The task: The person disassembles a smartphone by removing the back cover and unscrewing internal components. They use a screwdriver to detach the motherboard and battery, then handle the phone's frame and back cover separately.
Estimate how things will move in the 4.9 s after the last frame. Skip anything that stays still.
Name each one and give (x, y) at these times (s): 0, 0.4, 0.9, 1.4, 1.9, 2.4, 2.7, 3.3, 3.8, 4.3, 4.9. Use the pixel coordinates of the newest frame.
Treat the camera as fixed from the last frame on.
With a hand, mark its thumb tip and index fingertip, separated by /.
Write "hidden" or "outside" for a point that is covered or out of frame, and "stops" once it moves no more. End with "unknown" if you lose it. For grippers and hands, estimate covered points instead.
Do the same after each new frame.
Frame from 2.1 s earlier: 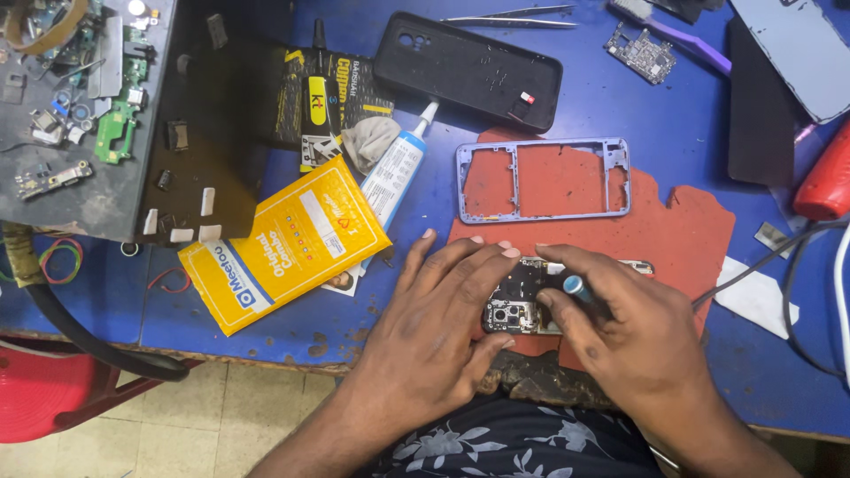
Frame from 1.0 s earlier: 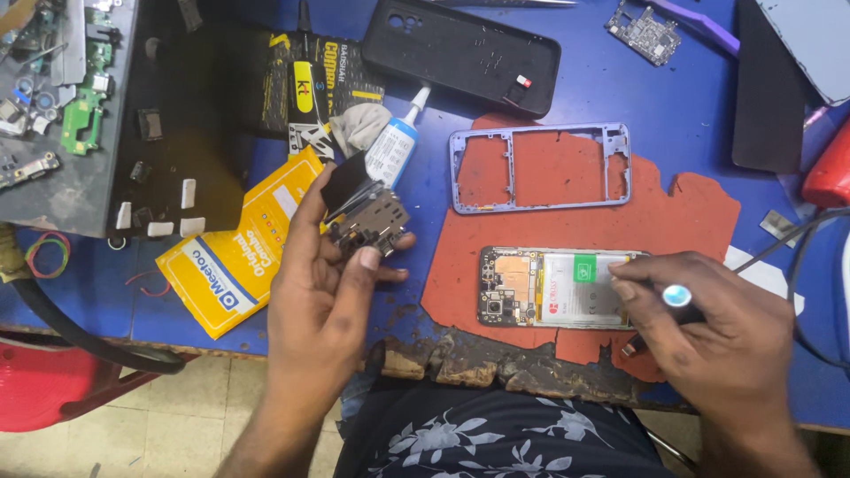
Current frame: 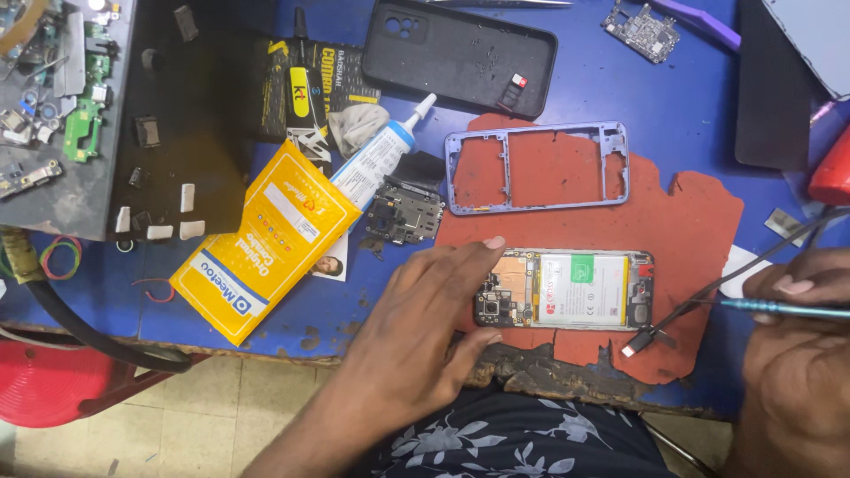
opened smartphone body with battery: (564, 288) (568, 287) (569, 287) (581, 290) (542, 285) (544, 283) (544, 284) (543, 287) (571, 304) (608, 323) (580, 320)
teal precision screwdriver: (784, 308) (757, 307) (745, 314) (790, 293) (726, 289) (672, 312) (663, 305) (627, 295) hidden hidden hidden
left hand: (487, 338)/(489, 246) (485, 346)/(491, 303) (485, 345)/(489, 303) (537, 343)/(542, 252) (488, 328)/(490, 261) (489, 328)/(495, 254) (489, 329)/(495, 252) (493, 329)/(498, 247) (518, 283)/(548, 204) (596, 274)/(609, 259) (583, 293)/(587, 276)
right hand: (786, 288)/(759, 290) (849, 327)/(754, 306) (828, 338)/(739, 315) (790, 309)/(772, 298) (714, 289)/(792, 251) (655, 320)/(697, 282) (647, 315)/(696, 281) (646, 311)/(652, 304) (651, 318)/(626, 299) (635, 329)/(614, 310) (625, 328)/(629, 310)

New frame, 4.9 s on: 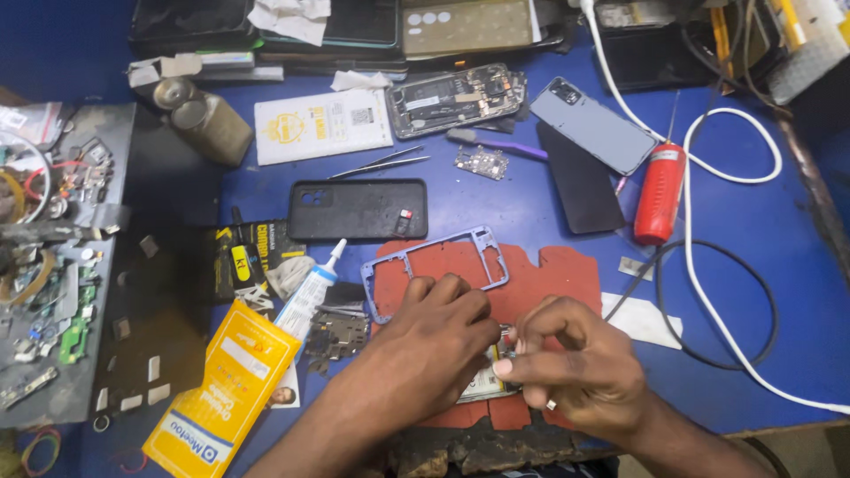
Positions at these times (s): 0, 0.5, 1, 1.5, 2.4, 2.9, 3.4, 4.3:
left hand: (487, 360)/(487, 346) (486, 361)/(490, 344) (483, 359)/(490, 343) (483, 358)/(485, 346) (478, 363)/(487, 345) (479, 360)/(483, 347) (479, 336)/(489, 324) (455, 350)/(449, 324)
right hand: (530, 381)/(509, 366) (533, 385)/(505, 370) (539, 384)/(504, 367) (544, 369)/(515, 370) (533, 364)/(512, 361) (557, 372)/(519, 354) (585, 344)/(590, 322) (566, 355)/(528, 338)

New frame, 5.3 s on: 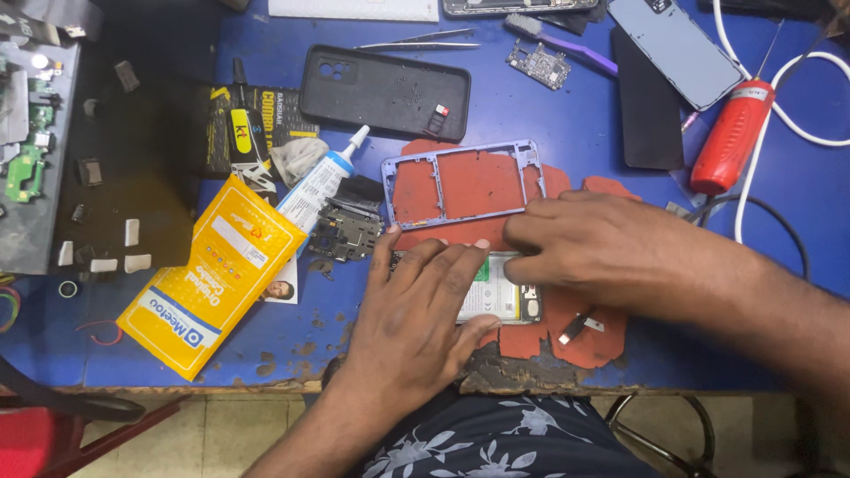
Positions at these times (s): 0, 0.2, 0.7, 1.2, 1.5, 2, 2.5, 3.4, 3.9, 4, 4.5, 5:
teal precision screwdriver: hidden hidden (608, 240) (608, 240) (608, 240) (608, 240) (608, 240) (608, 240) (608, 240) (608, 240) (622, 243) (740, 262)
left hand: (494, 326)/(477, 245) (494, 328)/(478, 243) (497, 332)/(493, 266) (504, 335)/(503, 286) (504, 335)/(500, 292) (501, 337)/(502, 295) (498, 338)/(502, 297) (502, 335)/(493, 282) (501, 334)/(484, 276) (501, 336)/(485, 274) (501, 339)/(488, 276) (513, 348)/(489, 290)
right hand: (556, 288)/(527, 270) (568, 286)/(535, 270) (538, 335)/(542, 279) (527, 327)/(549, 285) (525, 327)/(552, 277) (534, 311)/(560, 278) (549, 285)/(558, 277) (545, 270)/(545, 261) (612, 260)/(599, 245) (610, 273)/(597, 255) (626, 277)/(627, 251) (671, 275)/(691, 256)

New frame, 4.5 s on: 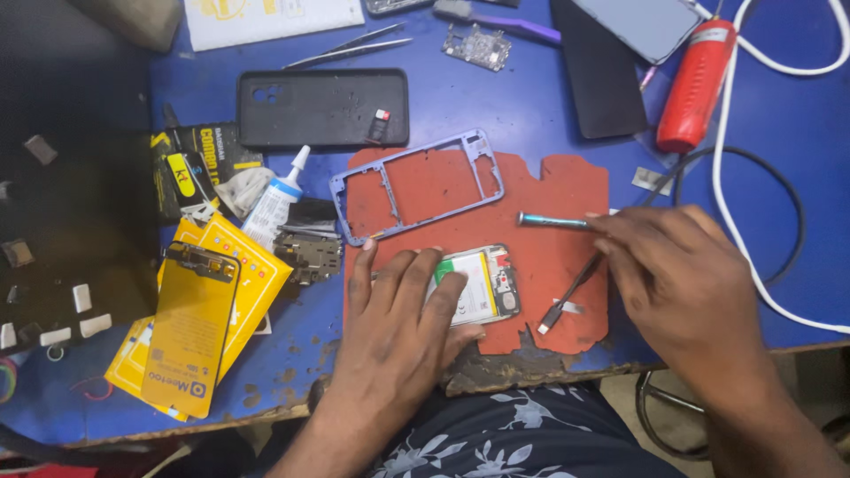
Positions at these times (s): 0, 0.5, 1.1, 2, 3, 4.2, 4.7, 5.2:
opened smartphone body with battery: (452, 289) (453, 295) (454, 294) (453, 299) (439, 292) (434, 311) (426, 244) (407, 231)
teal precision screwdriver: (568, 223) (673, 231) (616, 310) (593, 244) (517, 335) hidden (596, 278) (596, 278)
small loudspeaker module: (503, 284) (503, 284) (503, 284) (503, 284) (483, 284) (554, 171) stops
left hand: (479, 333)/(454, 272) (489, 342)/(451, 289) (492, 339)/(459, 291) (490, 345)/(458, 282) (470, 339)/(447, 265) (440, 355)/(379, 312) (417, 293)/(360, 192) (425, 253)/(392, 190)
right hand: (600, 250)/(597, 223) (638, 244)/(657, 221) (565, 303)/(601, 285) (583, 254)/(589, 226) (487, 308)/(494, 262) (550, 299)/(550, 244) (481, 305)/(500, 233) (514, 248)/(509, 227)

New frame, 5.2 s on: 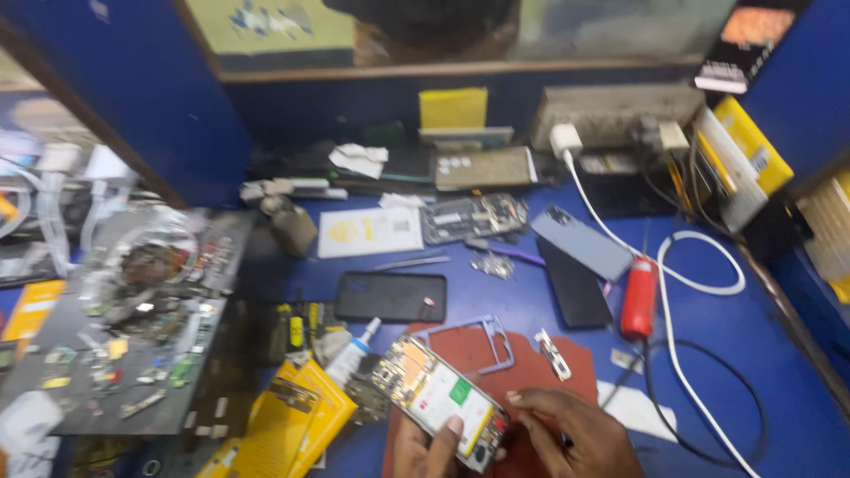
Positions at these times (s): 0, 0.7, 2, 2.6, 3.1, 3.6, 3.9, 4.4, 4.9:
blue phone back cover with gray inside: (582, 242) (582, 242) (533, 190) (524, 206) (497, 216) (494, 237) (579, 264) (575, 275) (575, 275)
left hand: (454, 420)/(429, 365) (458, 434)/(445, 381) (468, 412)/(441, 358) (470, 407)/(445, 352) (468, 422)/(458, 377) (461, 414)/(453, 377) (458, 431)/(452, 387) (454, 437)/(449, 395) (460, 442)/(468, 412)
right hand: (528, 420)/(522, 399) (564, 343)/(557, 310) (550, 212)/(548, 195) (533, 239)/(550, 179) (502, 275)/(506, 204) (511, 274)/(506, 203) (587, 289)/(594, 229) (558, 382)/(544, 362) (503, 442)/(498, 413)

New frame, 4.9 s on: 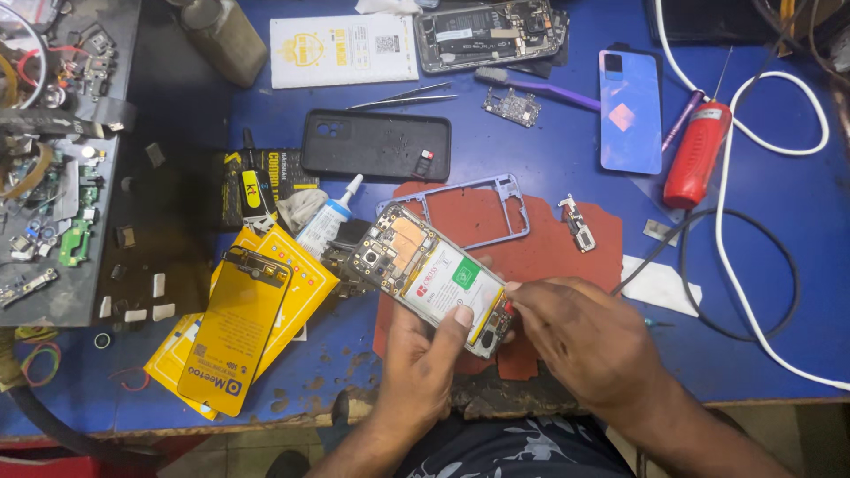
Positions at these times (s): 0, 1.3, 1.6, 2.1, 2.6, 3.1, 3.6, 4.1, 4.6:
opened smartphone body with battery: (438, 279) (438, 292) (452, 294) (529, 296) (530, 284) (536, 302) (537, 300) (539, 301) (536, 309)
left hand: (466, 310)/(474, 277) (439, 312)/(441, 258) (441, 317)/(466, 269) (463, 297)/(501, 250) (487, 302)/(552, 264) (515, 316)/(560, 285) (507, 316)/(562, 275) (512, 317)/(559, 285) (517, 321)/(556, 291)
right hand: (519, 313)/(520, 284) (536, 336)/(533, 297) (522, 368)/(518, 341) (540, 311)/(540, 274) (555, 305)/(561, 291) (559, 305)/(564, 299) (561, 308)/(570, 303) (566, 307)/(567, 301) (559, 314)/(565, 312)

